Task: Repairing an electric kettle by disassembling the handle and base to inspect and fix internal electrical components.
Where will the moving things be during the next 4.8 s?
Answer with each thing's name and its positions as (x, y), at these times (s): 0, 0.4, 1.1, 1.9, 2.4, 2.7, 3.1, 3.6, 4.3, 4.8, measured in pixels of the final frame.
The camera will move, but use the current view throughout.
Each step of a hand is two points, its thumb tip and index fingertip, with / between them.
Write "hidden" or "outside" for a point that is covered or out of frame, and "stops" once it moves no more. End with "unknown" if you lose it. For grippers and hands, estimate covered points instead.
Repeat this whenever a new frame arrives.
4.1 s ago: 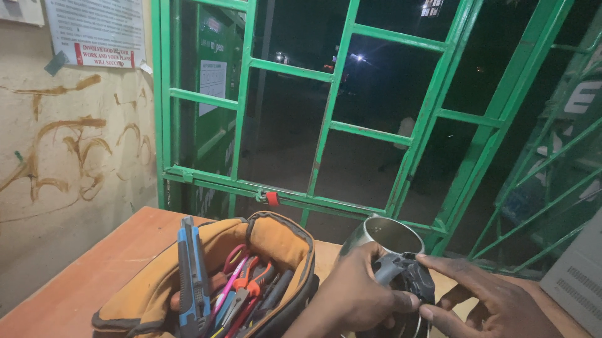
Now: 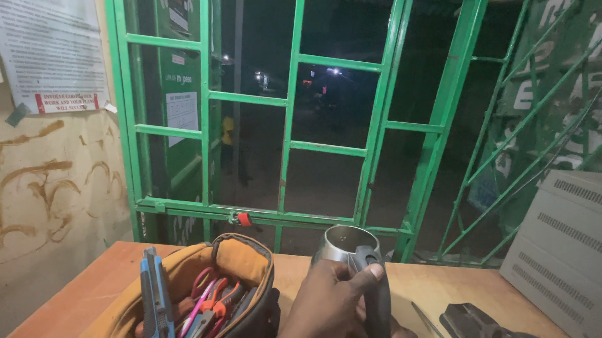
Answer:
stainless steel electric kettle with black handle: (350, 286) (346, 280) (352, 278) (339, 267) (338, 267) (342, 271) (354, 282) (353, 291) (351, 301) (356, 302)
left hand: (382, 268)/(369, 298) (390, 303)/(372, 297) (366, 247)/(361, 255) (319, 217)/(327, 236) (327, 226)/(329, 238) (342, 233)/(337, 241) (378, 297)/(380, 299) (381, 315)/(378, 333) (372, 288)/(384, 302) (363, 274)/(382, 317)

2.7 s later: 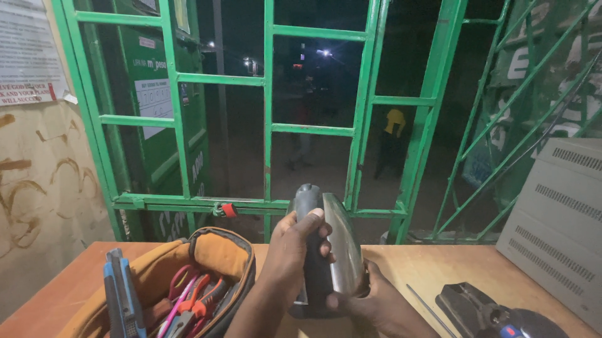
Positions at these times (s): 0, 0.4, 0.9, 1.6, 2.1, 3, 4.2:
stainless steel electric kettle with black handle: (325, 253) (339, 264) (338, 273) (335, 284) (339, 285) (331, 262) (327, 261)
left hand: (322, 213)/(318, 222) (363, 278)/(366, 280) (368, 296)/(366, 314) (355, 269)/(369, 282) (346, 256)/(366, 299) (343, 214)/(329, 222) (332, 191)/(342, 206)
right hand: (327, 295)/(344, 259) (367, 300)/(355, 271) (371, 278)/(360, 254) (379, 283)/(372, 257) (456, 306)/(439, 291) outside outside

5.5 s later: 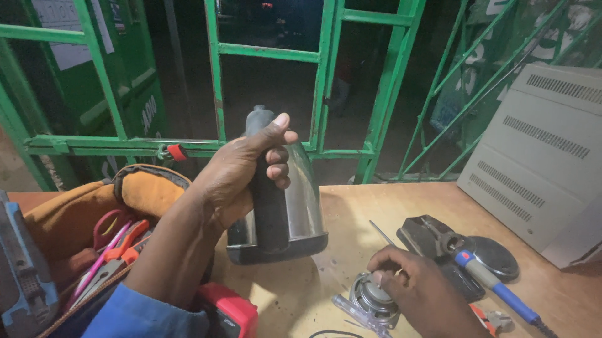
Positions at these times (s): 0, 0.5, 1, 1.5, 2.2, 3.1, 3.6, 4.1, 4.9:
stainless steel electric kettle with black handle: (277, 192) (272, 193) (272, 193) (270, 194) (284, 194) (296, 217) (292, 210) (295, 208) (290, 207)
left hand: (283, 118)/(297, 134) (278, 116)/(288, 134) (279, 116)/(289, 134) (280, 114)/(282, 136) (306, 123)/(301, 141) (343, 122)/(323, 164) (356, 133)/(328, 172) (324, 127)/(305, 150) (315, 122)/(301, 148)
right hand: (377, 276)/(372, 277) (388, 266)/(382, 266) (391, 275)/(388, 252) (380, 272)/(379, 268) (394, 270)/(385, 272) (391, 284)/(386, 273) (405, 267)/(399, 261) (411, 287)/(396, 289) (401, 285)/(395, 292)

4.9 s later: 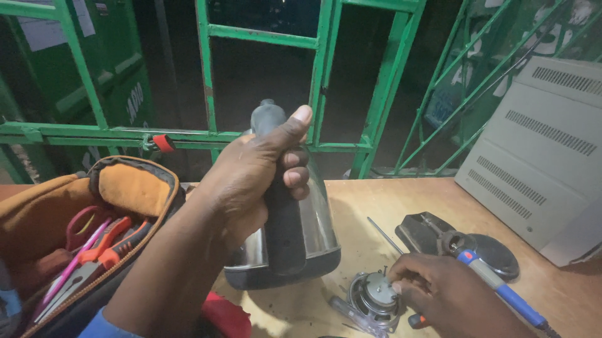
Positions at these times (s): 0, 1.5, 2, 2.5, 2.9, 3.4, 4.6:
stainless steel electric kettle with black handle: (280, 205) (253, 205) (249, 207) (246, 211) (246, 211) (248, 211) (253, 214)
screwdriver with stars-and-stripes handle: (397, 249) hidden hidden (412, 244) (400, 190) (403, 180) (385, 197)
left hand: (309, 110)/(293, 140) (305, 111)/(287, 141) (307, 111)/(280, 149) (300, 112)/(277, 149) (298, 114)/(278, 145) (304, 116)/(280, 148) (314, 122)/(290, 153)

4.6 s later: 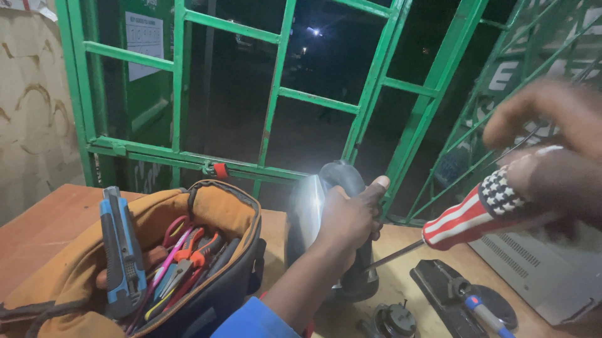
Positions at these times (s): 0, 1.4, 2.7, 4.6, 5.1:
stainless steel electric kettle with black handle: (331, 235) (333, 237) (331, 239) (338, 257) (343, 263)
screwdriver with stars-and-stripes handle: (449, 230) (448, 228) (455, 223) (398, 287) (398, 287)
left hand: (384, 177)/(362, 195) (389, 180)/(367, 199) (389, 181)/(371, 198) (364, 270)/(371, 281) unknown
right hand: (497, 180)/(499, 132) (481, 145)/(496, 134) (470, 144)/(494, 158) unknown

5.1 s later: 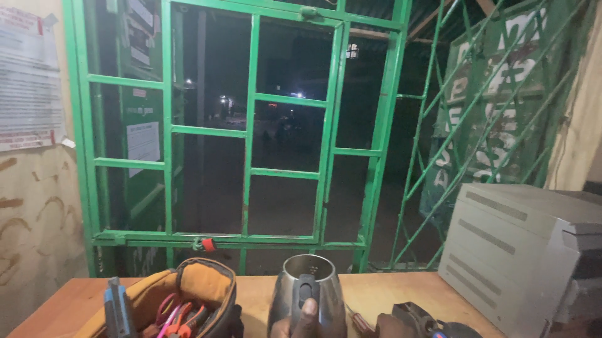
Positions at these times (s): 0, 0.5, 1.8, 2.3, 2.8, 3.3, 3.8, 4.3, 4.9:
round black kettle lid: (459, 331) hidden (425, 260) (329, 265) (311, 270) (306, 273) (306, 272) (305, 274) (303, 278)

